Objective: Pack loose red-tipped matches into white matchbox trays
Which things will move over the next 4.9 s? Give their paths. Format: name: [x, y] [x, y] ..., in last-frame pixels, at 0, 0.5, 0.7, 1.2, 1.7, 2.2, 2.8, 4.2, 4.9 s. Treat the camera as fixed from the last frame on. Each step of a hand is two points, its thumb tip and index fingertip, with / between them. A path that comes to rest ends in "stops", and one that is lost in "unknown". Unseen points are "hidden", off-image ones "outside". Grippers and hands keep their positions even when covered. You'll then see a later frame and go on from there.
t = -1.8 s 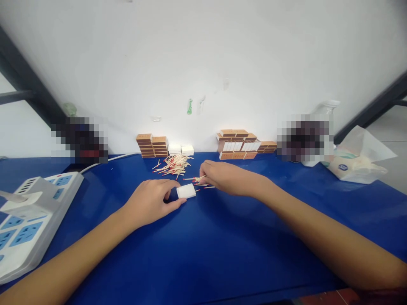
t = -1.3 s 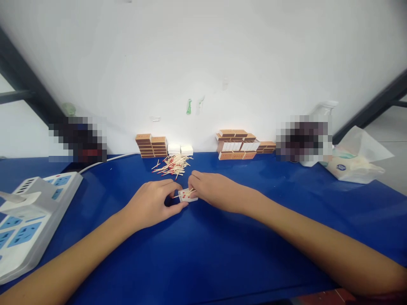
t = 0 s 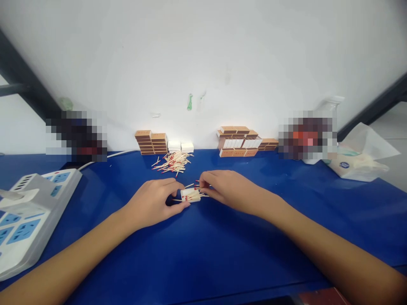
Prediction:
white matchbox tray: [190, 196] [192, 196] [191, 195] [191, 198] [192, 197] [192, 197] [180, 180] [190, 190] [193, 197]
bunch of red-tipped matches: [193, 196] [194, 197] [192, 196] [192, 198] [192, 198] [192, 197] [181, 180] [190, 191] [194, 197]
left hand: [186, 201]/[185, 193] [188, 203]/[185, 195] [186, 202]/[184, 195] [187, 204]/[185, 195] [188, 204]/[184, 196] [187, 205]/[184, 195] [177, 186]/[171, 179] [186, 198]/[181, 190] [190, 202]/[185, 193]
right hand: [203, 190]/[206, 191] [199, 193]/[201, 192] [203, 200]/[209, 197] [201, 195]/[204, 197] [197, 193]/[200, 198] [198, 194]/[201, 197] [206, 195]/[206, 187] [204, 178]/[204, 181] [198, 190]/[199, 191]

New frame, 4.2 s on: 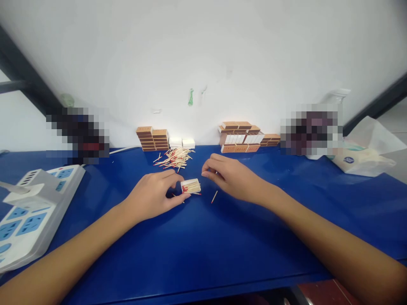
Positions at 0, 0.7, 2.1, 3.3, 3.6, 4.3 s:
white matchbox tray: [191, 186] [194, 192] [181, 177] [188, 182] [188, 182] [190, 184]
bunch of red-tipped matches: [191, 187] [195, 192] [182, 177] [189, 183] [188, 182] [190, 184]
left hand: [187, 194]/[183, 186] [191, 198]/[186, 189] [179, 185]/[174, 176] [184, 189]/[180, 180] [185, 188]/[180, 180] [188, 193]/[184, 184]
right hand: [205, 174]/[205, 177] [200, 185]/[201, 187] [201, 179]/[202, 181] [202, 177]/[192, 178] [201, 179]/[191, 178] [195, 180]/[195, 180]

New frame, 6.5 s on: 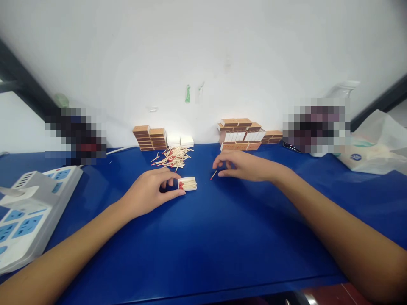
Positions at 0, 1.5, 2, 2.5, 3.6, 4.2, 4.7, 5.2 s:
small bunch of red-tipped matches: hidden hidden hidden hidden [176, 156] [183, 176] [188, 178] [187, 180]
right hand: [219, 174]/[216, 171] [193, 177]/[195, 179] [193, 176]/[194, 181] [197, 172]/[195, 174] [177, 152]/[180, 156] [187, 173]/[187, 176] [192, 180]/[190, 175] [194, 179]/[190, 181]

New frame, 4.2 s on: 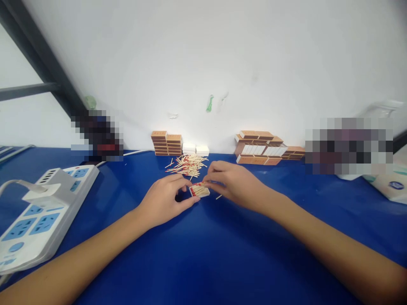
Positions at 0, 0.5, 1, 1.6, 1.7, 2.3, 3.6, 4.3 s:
white matchbox tray: [200, 191] [202, 192] [204, 194] [205, 194] [205, 194] [205, 194] [206, 197] [207, 197]
bunch of red-tipped matches: [200, 191] [201, 193] [204, 194] [205, 194] [205, 193] [205, 193] [206, 197] [207, 197]
small bunch of red-tipped matches: [201, 186] [205, 189] [204, 191] [205, 191] [205, 192] [205, 192] [206, 196] [208, 196]
left hand: [198, 197]/[191, 191] [199, 199]/[194, 191] [200, 199]/[199, 190] [199, 193]/[205, 191] [199, 193]/[205, 192] [200, 194]/[202, 193] [204, 203]/[206, 196] [203, 205]/[207, 197]
right hand: [205, 184]/[205, 186] [210, 191]/[207, 186] [212, 191]/[207, 192] [213, 189]/[208, 192] [214, 190]/[207, 191] [213, 190]/[206, 190] [214, 193]/[212, 194] [215, 195]/[215, 196]

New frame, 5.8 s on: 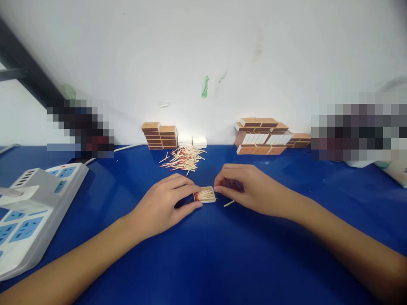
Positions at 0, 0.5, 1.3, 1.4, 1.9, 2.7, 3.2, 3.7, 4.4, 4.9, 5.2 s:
white matchbox tray: [205, 196] [204, 195] [204, 197] [203, 197] [203, 194] [200, 191] [201, 191] [201, 191] [201, 193] [201, 192] [190, 172]
bunch of red-tipped matches: [204, 196] [204, 195] [203, 197] [202, 197] [203, 194] [201, 191] [201, 191] [201, 191] [201, 193] [201, 192] [190, 172]
brown matchbox sleeve: [301, 136] [301, 136] [301, 136] [301, 136] [301, 136] [301, 136] [301, 136] [301, 134] [299, 133] [274, 141] [255, 146]
left hand: [201, 204]/[204, 195] [199, 202]/[204, 195] [202, 207]/[205, 193] [202, 207]/[205, 193] [201, 204]/[204, 187] [198, 202]/[198, 189] [198, 201]/[200, 187] [198, 201]/[199, 187] [197, 202]/[199, 189] [197, 203]/[198, 189] [190, 182]/[187, 168]
right hand: [219, 191]/[221, 193] [225, 205]/[230, 208] [205, 192]/[208, 194] [205, 193]/[207, 195] [212, 187]/[211, 189] [256, 117]/[257, 114] [305, 129]/[308, 127] [286, 132]/[296, 135] [293, 143]/[288, 135] unknown

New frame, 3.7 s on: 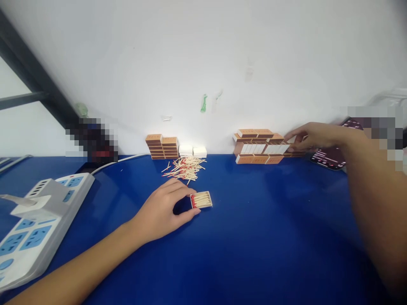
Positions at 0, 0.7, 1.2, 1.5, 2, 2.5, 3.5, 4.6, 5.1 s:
white matchbox tray: [201, 200] [201, 201] [201, 201] [192, 181] [192, 175] [191, 175] [187, 182] [167, 138] [167, 138]
bunch of red-tipped matches: [201, 200] [201, 201] [201, 201] [191, 182] [190, 176] [190, 175] hidden hidden hidden
brown matchbox sleeve: [296, 145] [294, 143] [269, 151] [250, 157] [209, 171] [209, 171] [191, 181] [167, 138] [167, 138]
white matchbox tray: [186, 150] [186, 150] [186, 150] [186, 150] [186, 150] [186, 150] [186, 150] [185, 149] [186, 202]
left hand: [199, 209]/[199, 195] [198, 211]/[199, 197] [198, 212]/[198, 198] [191, 191]/[188, 177] [188, 188]/[186, 169] [188, 187]/[187, 170] [190, 192]/[178, 172] [182, 188]/[182, 189] [195, 205]/[185, 193]
right hand: [283, 141]/[293, 145] [291, 152]/[286, 144] unknown

